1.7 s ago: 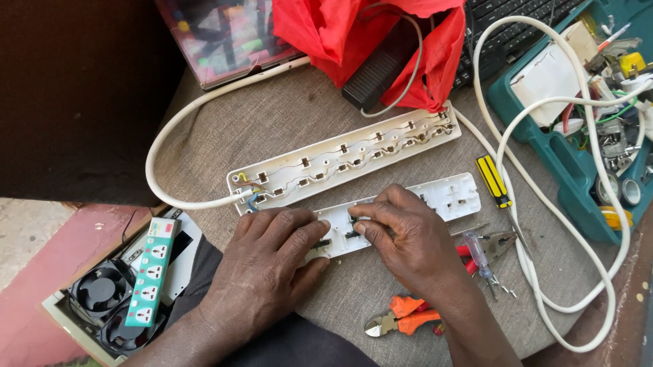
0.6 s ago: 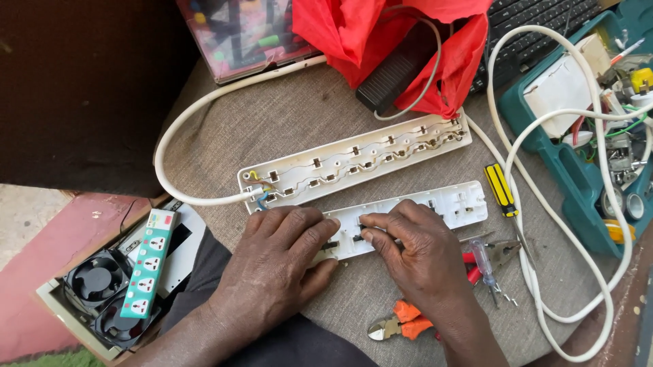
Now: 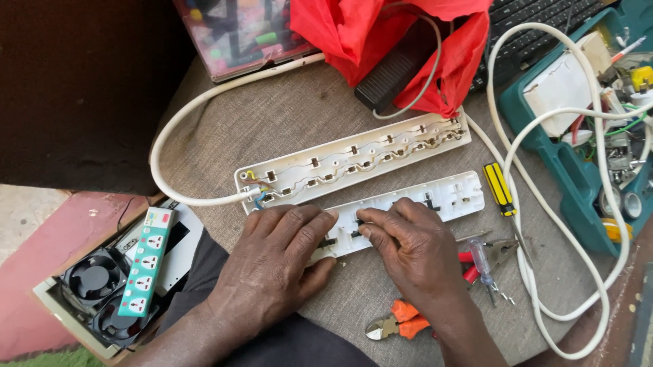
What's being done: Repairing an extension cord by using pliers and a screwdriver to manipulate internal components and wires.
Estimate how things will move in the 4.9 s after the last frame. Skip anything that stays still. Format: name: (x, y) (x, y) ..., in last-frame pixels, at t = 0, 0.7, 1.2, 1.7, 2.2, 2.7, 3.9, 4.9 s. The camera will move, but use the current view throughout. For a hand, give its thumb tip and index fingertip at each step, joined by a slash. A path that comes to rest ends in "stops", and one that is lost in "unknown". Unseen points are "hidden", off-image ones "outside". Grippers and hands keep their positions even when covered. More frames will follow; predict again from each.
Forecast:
small black T-shaped socket shutter: (359, 228) (361, 228) (361, 227) (362, 226) (361, 226) (361, 228) (362, 233) (409, 248)
left hand: (332, 259)/(334, 215) (332, 257)/(337, 214) (334, 258)/(335, 216) (332, 257)/(337, 216) (332, 256)/(335, 217) (333, 255)/(335, 213) (331, 256)/(336, 216) (358, 236)/(352, 228)
right hand: (363, 230)/(361, 208) (365, 233)/(362, 211) (364, 233)/(362, 205) (365, 233)/(362, 213) (365, 232)/(363, 209) (367, 236)/(357, 214) (368, 231)/(364, 218) (421, 250)/(424, 229)

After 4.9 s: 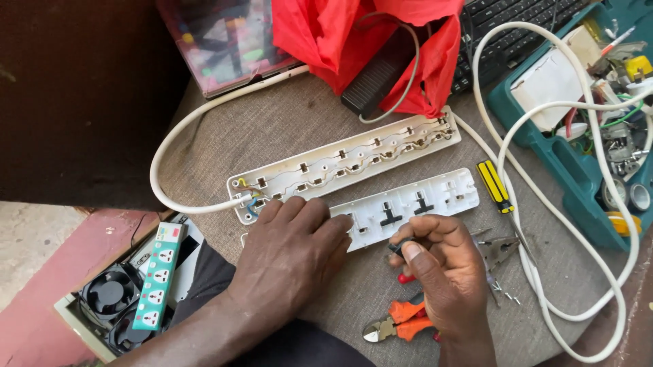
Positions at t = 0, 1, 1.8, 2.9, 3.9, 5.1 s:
clear-handled tester screwdriver: (488, 274) (489, 263) (500, 256) (424, 244) (433, 250) (471, 249)
left hand: (347, 236)/(340, 229) (348, 226)/(338, 237) (344, 235)/(342, 217) (356, 232)/(350, 226) (354, 227)/(348, 233) (373, 290)/(377, 291)
right hand: (410, 248)/(413, 228) (523, 270)/(499, 263) (485, 265)/(501, 263) (405, 248)/(413, 241) (412, 257)/(414, 244) (491, 256)/(481, 256)

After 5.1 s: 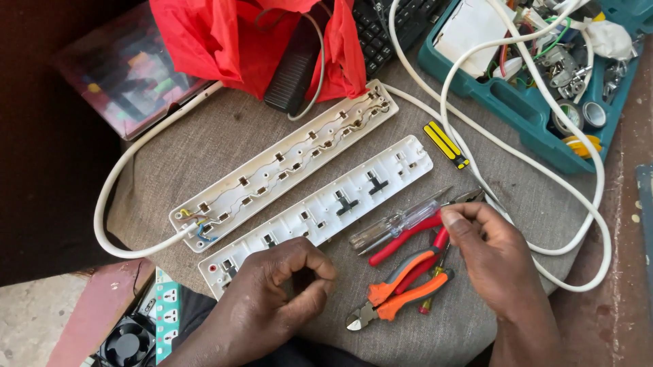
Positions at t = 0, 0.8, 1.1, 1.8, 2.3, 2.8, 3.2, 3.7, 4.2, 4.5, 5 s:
small black T-shaped socket shutter: hidden (354, 245) (351, 241) (339, 264) (334, 255) (341, 252) (341, 255) (341, 259) (338, 260) (336, 265) (334, 279)
left hand: (326, 284)/(328, 285) (325, 270)/(342, 262) (323, 271)/(339, 257) (333, 279)/(350, 244) (328, 267)/(332, 245) (328, 261)/(334, 250) (335, 270)/(334, 261) (330, 267)/(338, 248) (317, 260)/(331, 256) (316, 266)/(327, 265) (318, 288)/(322, 272)
right hand: (448, 216)/(442, 218) (368, 244)/(352, 214) (359, 249)/(355, 215) (347, 261)/(352, 250) (347, 263)/(349, 242) (356, 256)/(348, 236) (356, 260)/(349, 239) (360, 261)/(356, 243) (355, 264)/(355, 244) (355, 268)/(353, 249) (350, 285)/(345, 269)

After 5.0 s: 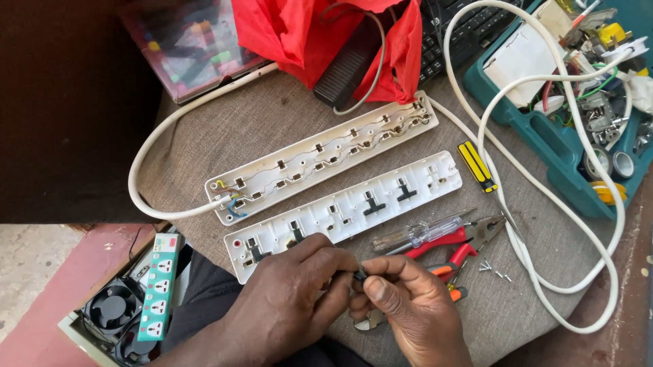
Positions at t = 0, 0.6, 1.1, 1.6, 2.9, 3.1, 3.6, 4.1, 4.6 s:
small black T-shaped socket shutter: (360, 275) (371, 252) (386, 224) (359, 215) (335, 220) stops
left hand: (349, 281)/(355, 266) (308, 258)/(314, 246) (268, 235)/(276, 220) (259, 225)/(266, 212) (321, 226)/(322, 223) (325, 223)/(321, 224) (325, 214)/(321, 217) (324, 216)/(321, 212) (320, 217)/(327, 212)
right hand: (371, 285)/(366, 269) (380, 272)/(379, 256) (394, 240)/(396, 221) (370, 231)/(371, 206) (348, 221)/(327, 208) (347, 222)/(325, 208) (351, 219)/(324, 201) (350, 219)/(327, 198) (349, 223)/(342, 213)

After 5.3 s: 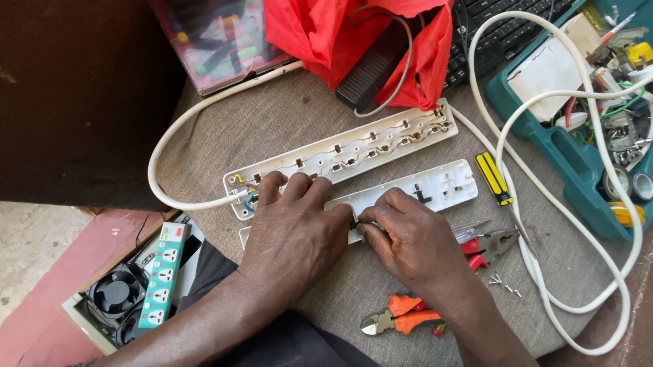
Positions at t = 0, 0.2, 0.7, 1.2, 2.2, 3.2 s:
left hand: (345, 219)/(335, 226) (344, 222)/(338, 229) (350, 216)/(347, 226) (332, 217)/(334, 222) (330, 250)/(346, 179) (334, 249)/(341, 213)
right hand: (363, 227)/(363, 222) (362, 228)/(363, 222) (363, 227)/(371, 225) (365, 230)/(349, 219) (352, 225)/(347, 213) (358, 225)/(357, 211)

